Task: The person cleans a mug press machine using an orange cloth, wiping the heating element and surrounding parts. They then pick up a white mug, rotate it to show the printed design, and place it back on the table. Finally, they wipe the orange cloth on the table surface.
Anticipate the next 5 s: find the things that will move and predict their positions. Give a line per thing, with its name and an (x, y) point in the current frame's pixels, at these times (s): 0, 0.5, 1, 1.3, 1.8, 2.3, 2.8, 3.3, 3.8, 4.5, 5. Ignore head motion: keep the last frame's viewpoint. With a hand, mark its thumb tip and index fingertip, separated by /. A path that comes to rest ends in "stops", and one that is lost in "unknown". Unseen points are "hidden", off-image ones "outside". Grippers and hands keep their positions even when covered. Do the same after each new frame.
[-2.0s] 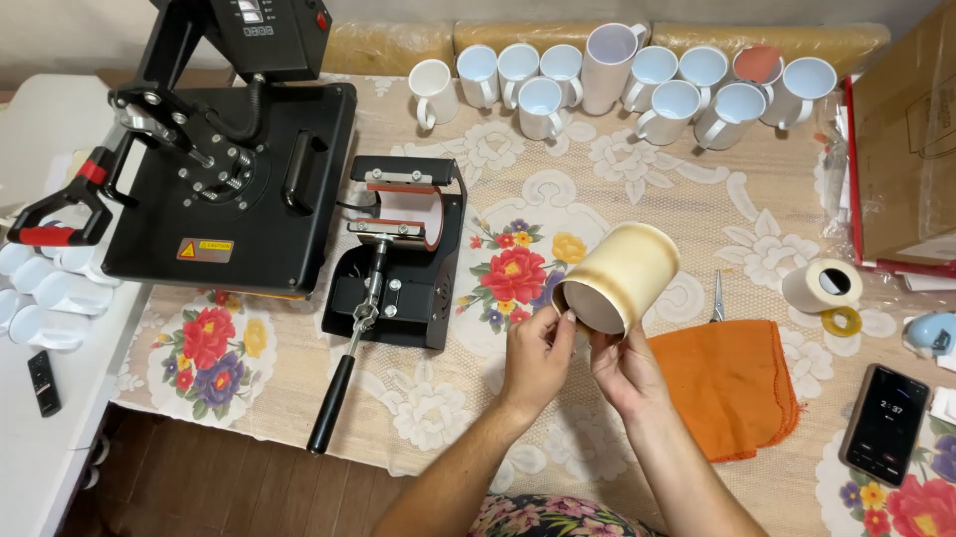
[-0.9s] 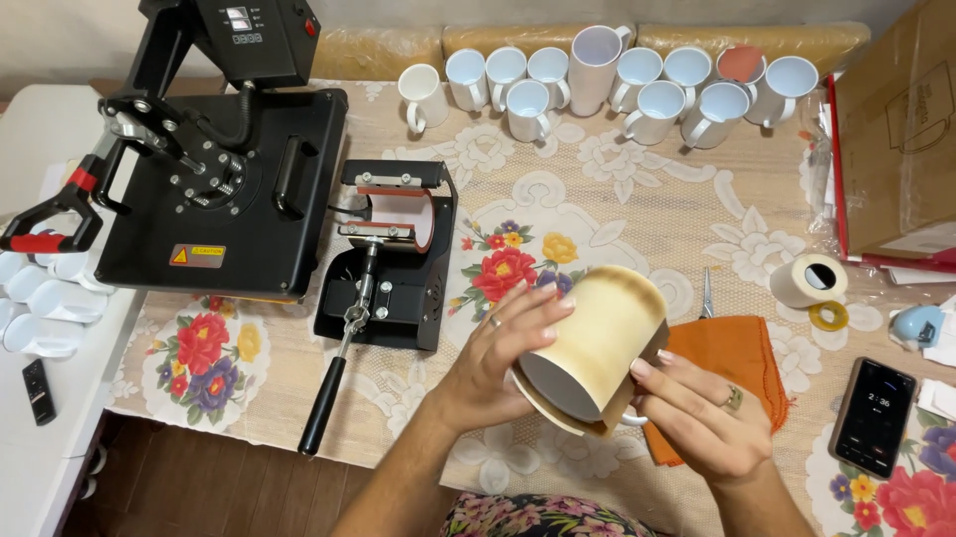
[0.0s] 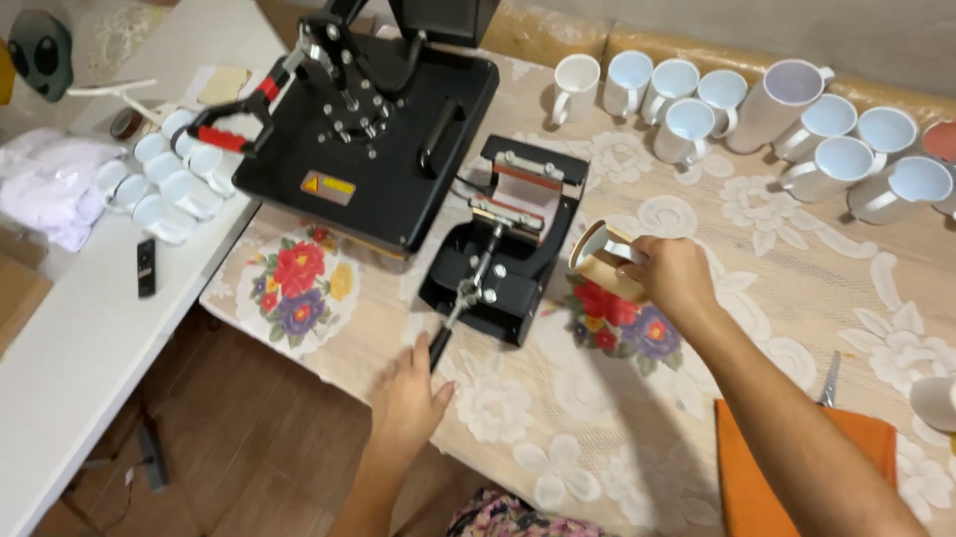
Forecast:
white mug wrapped in tan sheet: (609, 261) (574, 227) (562, 218) (537, 205) (503, 193) (505, 194) (506, 192) (502, 189) (507, 189) (521, 192) (521, 192)
black mug press lever: (436, 351) (440, 358) (444, 362) (444, 362) (441, 368) (423, 369) (400, 347) (400, 318) (429, 262) (487, 192) (490, 197)
orange cloth: (792, 477) (792, 477) (792, 477) (792, 477) (792, 477) (792, 477) (792, 477) (792, 477) (792, 477) (792, 477) (811, 474)
left hand: (452, 385)/(423, 334) (448, 378)/(447, 370) (451, 380)/(452, 366) (451, 382)/(450, 367) (454, 393)/(450, 366) (439, 397)/(431, 376) (423, 357)/(434, 354) (430, 321)/(435, 325) (461, 274)/(449, 283) (503, 206)/(501, 219) (496, 203)/(488, 184)
right hand: (627, 272)/(639, 270) (588, 231)/(593, 231) (569, 225)/(579, 223) (557, 212)/(559, 215) (522, 205)/(524, 203) (522, 203)/(522, 199) (534, 194)/(522, 204) (515, 194)/(512, 190) (521, 187)/(520, 193) (591, 257)/(602, 236) (712, 431)/(764, 418)

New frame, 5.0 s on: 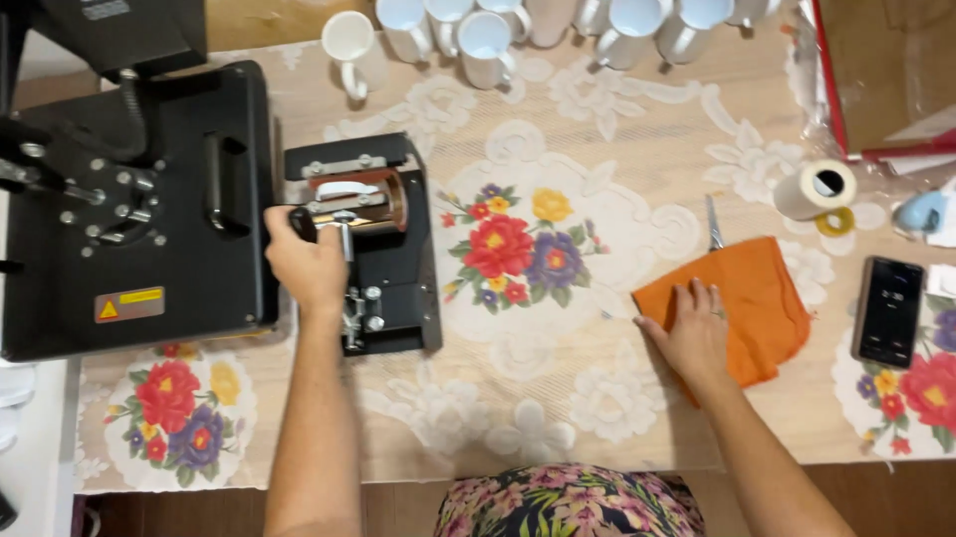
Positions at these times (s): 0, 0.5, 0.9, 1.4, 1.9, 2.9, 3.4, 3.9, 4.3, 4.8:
black mug press lever: (308, 230) (301, 232) (296, 230) (308, 224) (316, 216) stops
orange cloth: (735, 313) (781, 322) (680, 316) (629, 321) (618, 325) (413, 343) (404, 338) (393, 347) stops
right hand: (644, 323)/(679, 288) (688, 312)/(706, 326) (590, 280)/(609, 298) (574, 285)/(594, 281) (573, 283)/(595, 281) (423, 275)/(431, 272) (403, 260)/(432, 244) stops

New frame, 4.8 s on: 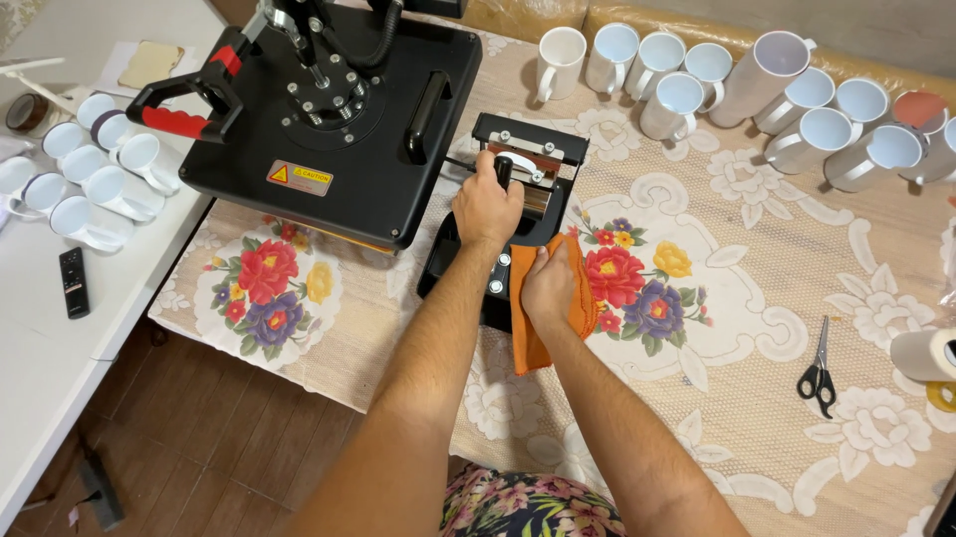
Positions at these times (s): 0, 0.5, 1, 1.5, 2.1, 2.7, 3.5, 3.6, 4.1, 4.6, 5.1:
black mug press lever: (503, 172) (503, 171) (504, 172) (503, 176) (503, 173) (503, 175) (492, 203) stops
orange cloth: (553, 301) (553, 302) (550, 299) (630, 339) (658, 338) (632, 356) (620, 381) (624, 400) (610, 426) (685, 375) (677, 372)
left hand: (512, 187)/(495, 165) (513, 187)/(496, 165) (511, 187)/(496, 165) (511, 190)/(497, 169) (513, 189)/(498, 168) (510, 185)/(497, 169) (600, 397)/(627, 368) (579, 391)/(613, 395) (564, 431)/(554, 416) (591, 309)/(628, 322) (628, 359)/(618, 335)
right hand: (544, 248)/(563, 243) (546, 249)/(562, 243) (543, 249)/(560, 244) (672, 299)/(658, 280) (701, 350)/(676, 326) (673, 362)/(669, 359) (659, 415)/(641, 390) (649, 424)/(639, 392) (672, 432)/(656, 428) (724, 391)/(730, 397) (833, 196)/(838, 201)

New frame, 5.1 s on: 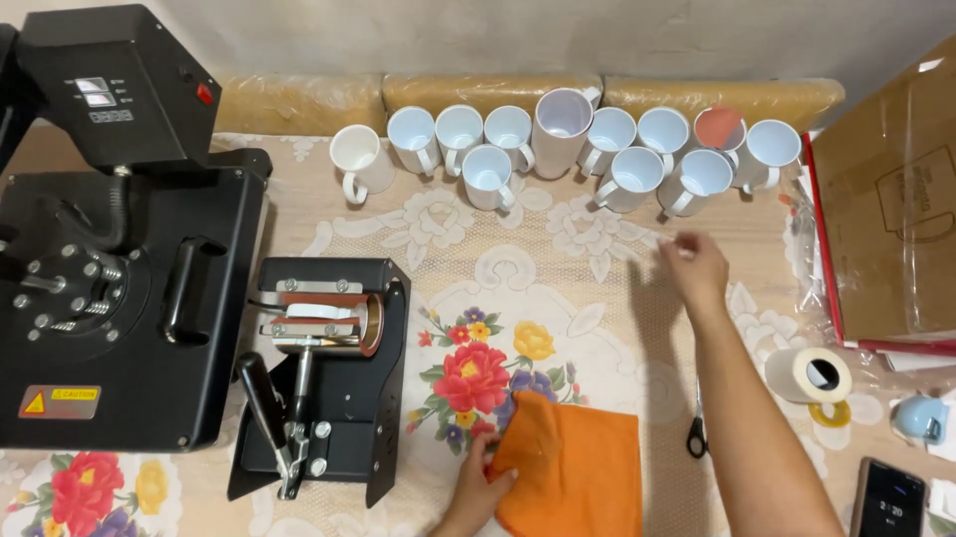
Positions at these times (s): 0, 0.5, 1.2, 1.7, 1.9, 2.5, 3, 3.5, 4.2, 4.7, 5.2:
orange cloth: (571, 470) (572, 461) outside stops
white mug wrapped in white transfer paper: (696, 182) (699, 183) (522, 489) outside outside outside outside outside outside outside outside
left hand: (516, 473)/(503, 443) (520, 468)/(505, 445) outside/(444, 438) outside/(439, 523) outside/(427, 510) outside/(418, 517) outside/(429, 518) outside/(425, 520) outside/(424, 512) outside/(457, 520) outside/(439, 525)
right hand: (664, 246)/(674, 245) (678, 196)/(672, 210) (599, 503)/(595, 535) outside outside outside outside outside outside outside outside

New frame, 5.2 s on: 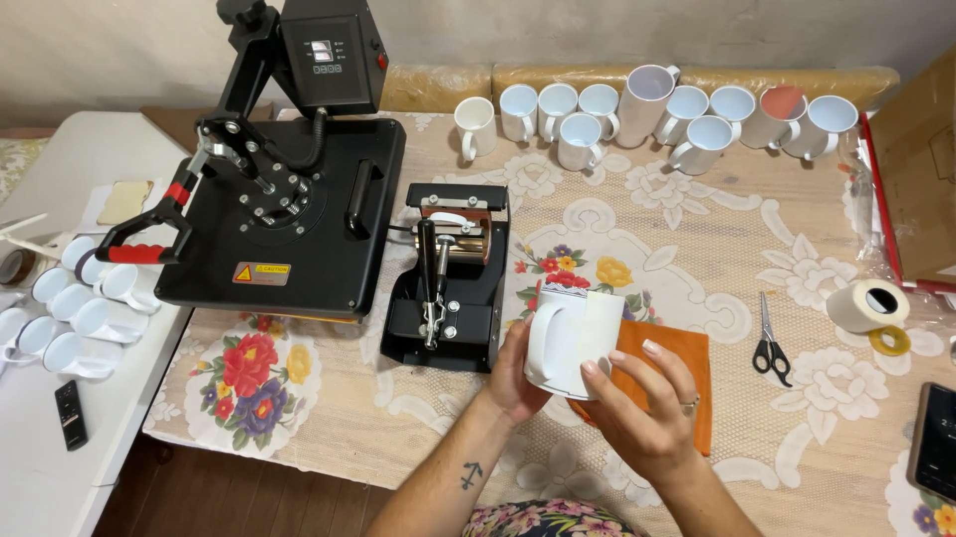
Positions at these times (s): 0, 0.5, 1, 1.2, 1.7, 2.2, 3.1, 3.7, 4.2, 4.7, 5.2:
white mug wrapped in white transfer paper: (575, 340) (559, 328) (583, 356) (590, 368) (599, 358) (610, 364) (567, 366) (576, 379) (569, 344) (587, 357) (599, 362)
left hand: (529, 315)/(576, 308) (568, 376)/(532, 280) (577, 382)/(571, 326) (589, 398)/(590, 337) (556, 448)/(548, 295) (566, 409)/(574, 329) (530, 394)/(542, 315) (538, 362)/(561, 340) (537, 379)/(530, 308) (568, 423)/(542, 312) (574, 417)/(555, 339)
right hand: (576, 381)/(589, 366) (633, 374)/(621, 351) (626, 345)/(629, 334) (624, 340)/(628, 336) (613, 341)/(612, 326) (611, 347)/(606, 328) (624, 335)/(618, 321) (625, 331)/(617, 325) (617, 386)/(623, 366) (614, 404)/(619, 394) (627, 403)/(628, 392)

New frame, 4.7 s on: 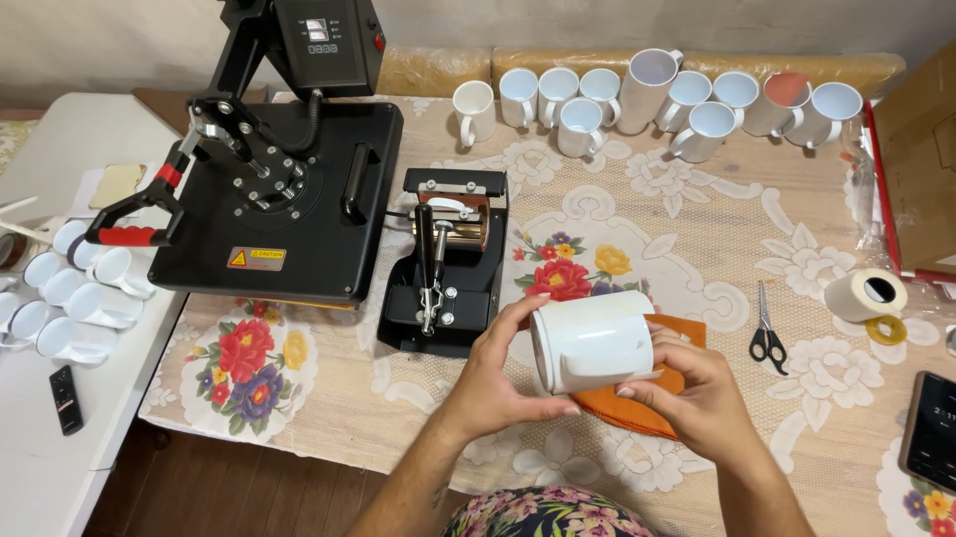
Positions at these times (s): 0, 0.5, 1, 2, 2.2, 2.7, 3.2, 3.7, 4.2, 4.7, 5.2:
white mug wrapped in white transfer paper: (593, 343) (605, 348) (611, 353) (598, 329) (594, 333) (584, 349) (559, 348) (564, 356) (582, 362) (599, 378) (594, 385)
left hand: (574, 409)/(547, 297) (579, 403)/(561, 324) (586, 406)/(569, 344) (601, 383)/(594, 398) (588, 384)/(587, 387) (597, 399)/(569, 364) (594, 380)/(515, 329) (600, 381)/(533, 330) (619, 407)/(548, 347) (613, 431)/(587, 383) (605, 407)/(526, 309)
right hand: (619, 391)/(624, 381) (633, 389)/(633, 378) (641, 389)/(640, 383) (660, 342)/(645, 377) (655, 338)/(649, 372) (643, 339)/(640, 369) (641, 350)/(643, 325) (615, 343)/(609, 317) (634, 358)/(627, 332) (659, 374)/(657, 344) (647, 354)/(635, 343)

